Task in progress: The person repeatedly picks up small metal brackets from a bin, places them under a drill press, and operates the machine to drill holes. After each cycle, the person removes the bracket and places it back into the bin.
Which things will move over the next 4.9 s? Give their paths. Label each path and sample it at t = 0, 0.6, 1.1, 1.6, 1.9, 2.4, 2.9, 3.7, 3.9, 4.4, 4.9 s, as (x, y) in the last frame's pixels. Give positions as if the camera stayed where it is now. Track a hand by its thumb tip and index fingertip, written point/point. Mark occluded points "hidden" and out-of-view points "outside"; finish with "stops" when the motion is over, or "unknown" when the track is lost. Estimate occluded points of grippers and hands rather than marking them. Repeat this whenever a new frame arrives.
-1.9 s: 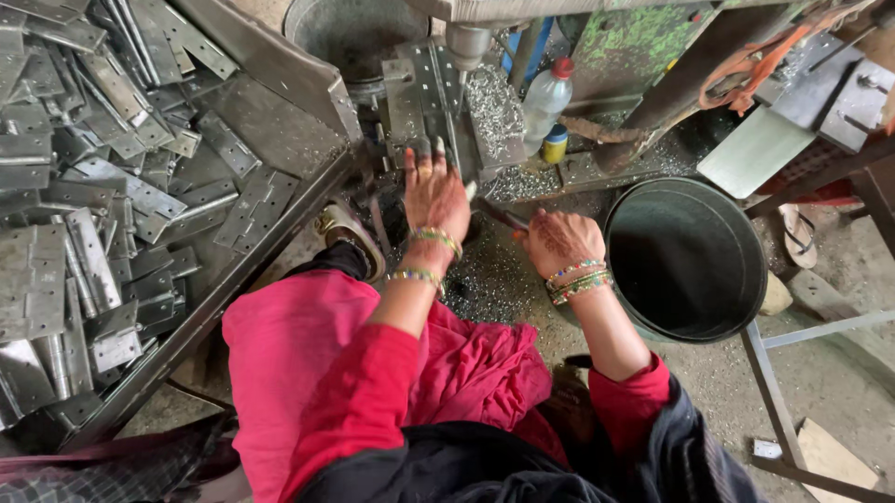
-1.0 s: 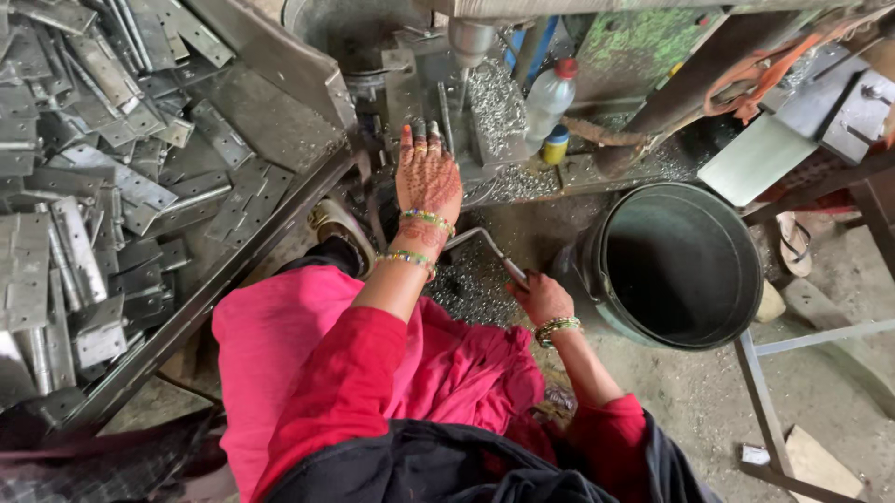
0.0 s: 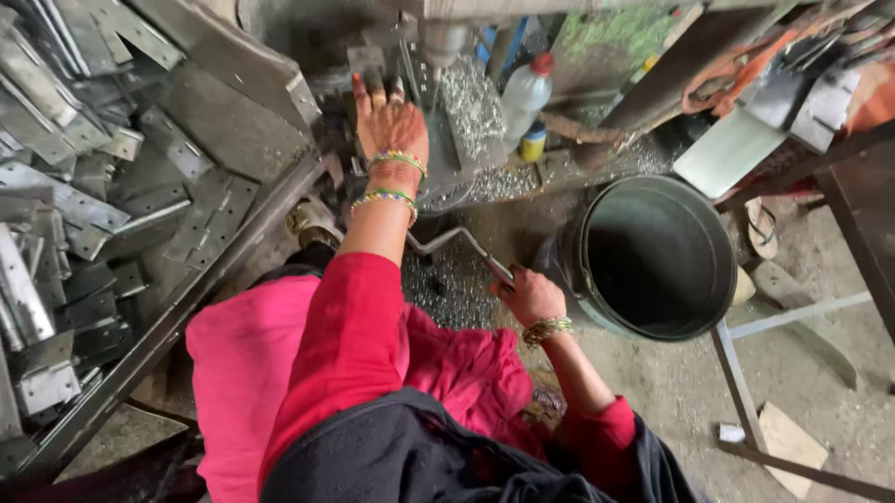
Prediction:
bent metal drill press lever: (478, 249) (480, 247) (481, 254) (479, 257) (478, 256) (498, 211) (493, 226) (480, 215) (478, 218) (487, 246) (486, 241)
steel hinge bracket: (414, 77) (412, 74) (416, 82) (413, 77) (417, 68) (447, 183) (423, 94) (430, 147) (423, 135) (425, 132) (420, 116)
left hand: (414, 123)/(403, 114) (413, 119)/(404, 115) (418, 121)/(408, 120) (414, 124)/(406, 106) (415, 118)/(405, 111) (450, 231)/(438, 195) (456, 152)/(443, 150) (446, 190)/(426, 176) (449, 176)/(419, 149) (435, 171)/(422, 160) (432, 163)/(416, 153)
right hand: (492, 285)/(513, 281) (492, 284)/(515, 276) (493, 285)/(515, 284) (494, 289)/(511, 286) (488, 287)/(505, 284) (507, 206)/(527, 204) (512, 201)/(528, 208) (504, 203)/(528, 209) (498, 220)/(527, 220) (504, 275)/(532, 269) (499, 271)/(525, 263)

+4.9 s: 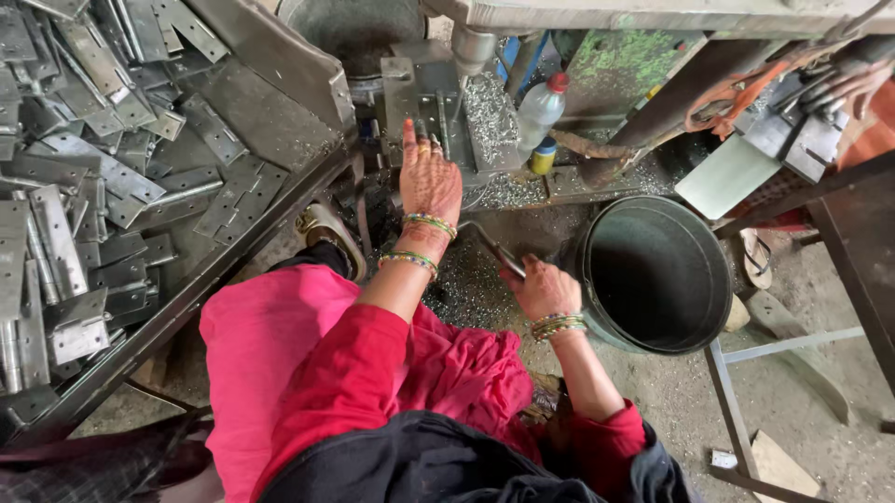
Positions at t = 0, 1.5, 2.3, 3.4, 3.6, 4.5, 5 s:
bent metal drill press lever: (492, 246) (488, 249) (491, 256) (493, 250) (494, 255) (473, 253) (470, 234)
steel hinge bracket: (441, 123) (441, 125) (445, 107) (438, 99) (443, 93) hidden hidden
left hand: (448, 167)/(434, 157) (450, 167)/(438, 157) (447, 159)/(439, 140) (443, 139)/(432, 118) (444, 134)/(433, 123) (213, 214)/(194, 205) (210, 219)/(187, 212)
right hand: (502, 274)/(527, 269) (503, 276)/(529, 270) (495, 287)/(516, 281) (504, 280)/(525, 267) (502, 285)/(525, 289) (486, 287)/(510, 280) (497, 249)/(521, 233)

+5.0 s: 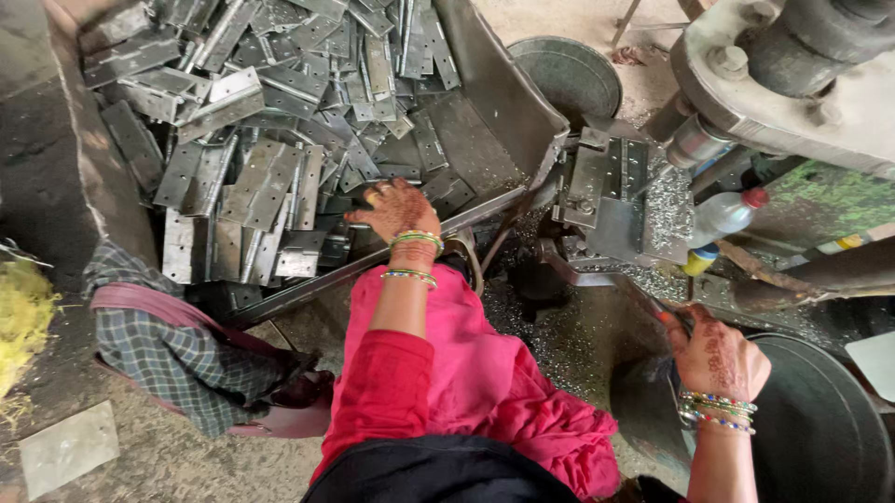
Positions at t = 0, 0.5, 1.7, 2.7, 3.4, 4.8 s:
bent metal drill press lever: (636, 292) (642, 294) (660, 298) (645, 315) (636, 312) (616, 319)
steel hinge bracket: (436, 193) (439, 185) (645, 181) (640, 191) (639, 194) (634, 185)
left hand: (415, 197)/(398, 184) (412, 186)/(402, 180) (647, 270)/(645, 233) (639, 230)/(623, 216) (631, 240)/(613, 234) (629, 224)/(617, 212)
right hand: (663, 316)/(689, 311) (667, 309)/(688, 315) (672, 325)/(694, 325) (644, 345)/(667, 346) (642, 347)/(665, 348) (615, 356)/(636, 369)

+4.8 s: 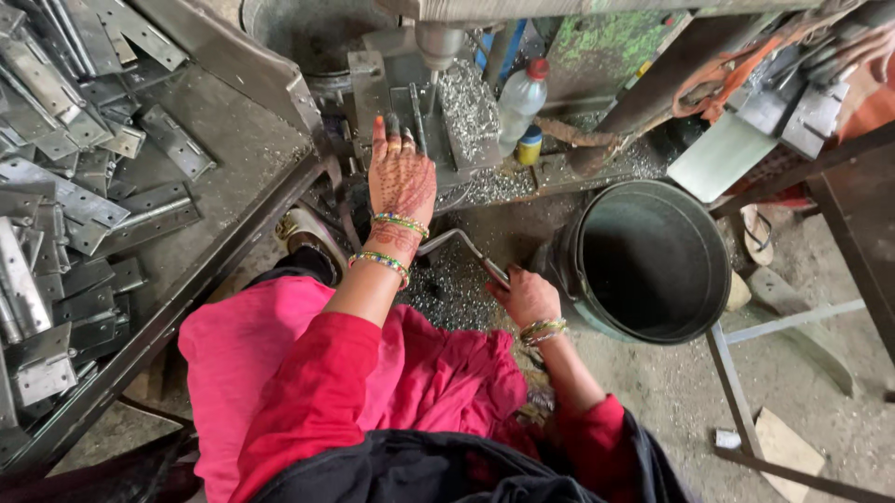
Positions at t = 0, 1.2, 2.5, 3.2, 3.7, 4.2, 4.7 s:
steel hinge bracket: (417, 119) (421, 98) (411, 91) (419, 129) (422, 128) stops
left hand: (428, 161)/(417, 152) (425, 134)/(412, 139) (414, 118)/(405, 112) (440, 171)/(414, 155) (435, 164)/(414, 148) (433, 168)/(416, 143) (443, 173)/(420, 149)
right hand: (486, 288)/(512, 290) (493, 285)/(520, 274) (485, 294)/(505, 297) (484, 262)/(510, 249) (483, 289)/(509, 285) (486, 285)/(511, 278) (494, 285)/(520, 274)

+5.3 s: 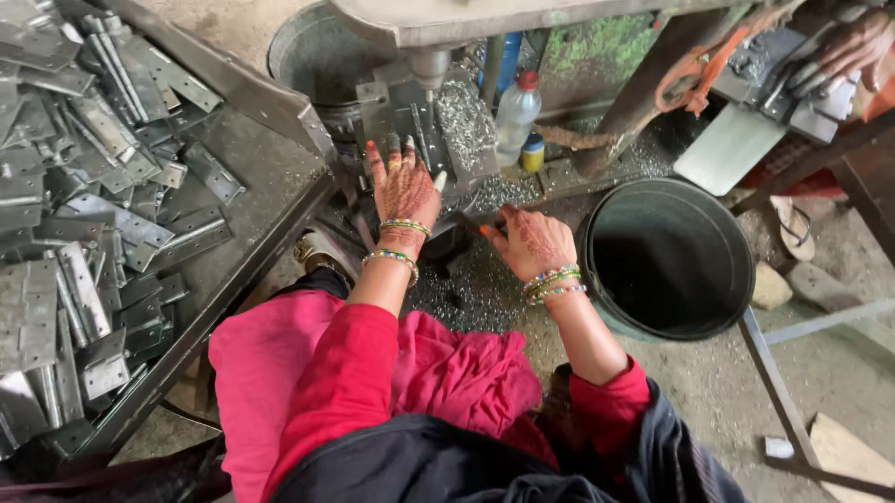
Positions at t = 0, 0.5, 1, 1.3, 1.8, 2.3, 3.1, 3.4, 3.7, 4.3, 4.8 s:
bent metal drill press lever: (473, 224) (482, 219) (479, 223) (470, 223) (489, 256) (484, 248) (483, 262) (484, 254) (484, 255) (484, 248) (484, 256)
steel hinge bracket: (417, 137) (438, 188) (412, 121) (425, 178) (427, 163) (420, 151) (416, 142) (415, 115) (415, 116) (414, 100) (414, 108)
left hand: (441, 169)/(414, 149) (430, 218)/(427, 197) (458, 168)/(443, 172) (436, 205)/(423, 193) (446, 175)/(424, 163) (444, 164)/(414, 138) (430, 179)/(417, 170) (427, 155)/(418, 147) (415, 149)/(410, 152) (410, 139)/(407, 144) (416, 147)/(409, 151)
right hand: (483, 229)/(506, 221) (486, 228)/(507, 222) (486, 230)/(504, 223) (485, 231)/(508, 224) (502, 287)/(523, 277) (502, 277)/(522, 270) (492, 293)/(516, 294) (494, 281)/(519, 284) (499, 287)/(518, 288) (496, 274)/(520, 278) (495, 286)/(524, 295)

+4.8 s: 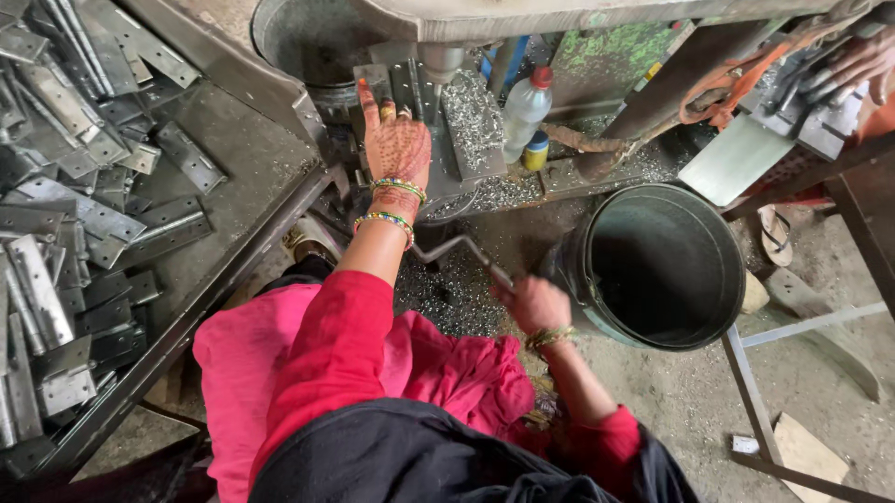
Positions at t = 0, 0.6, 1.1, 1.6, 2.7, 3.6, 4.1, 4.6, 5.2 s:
bent metal drill press lever: (480, 256) (474, 260) (477, 257) (458, 245) (461, 227) (471, 236) (461, 248) (495, 255) hidden
steel hinge bracket: (190, 156) (190, 156) (190, 156) (190, 156) (210, 138) (251, 151) (319, 163) (498, 202) (514, 250)
left hand: (414, 136)/(406, 139) (410, 123)/(403, 127) (406, 133)/(400, 136) (366, 161)/(356, 151) (222, 161)/(208, 155) (237, 183)/(228, 180) (333, 201)/(309, 171) (502, 244)/(498, 213) (508, 261)/(511, 247)
right hand: (491, 289)/(519, 299) (483, 289)/(507, 291) (485, 288)/(510, 290) (471, 229)/(498, 223) (480, 198)/(508, 198) (486, 208)/(515, 205) (474, 257)/(480, 220) (514, 267)/(522, 211) (529, 280)/(521, 228)

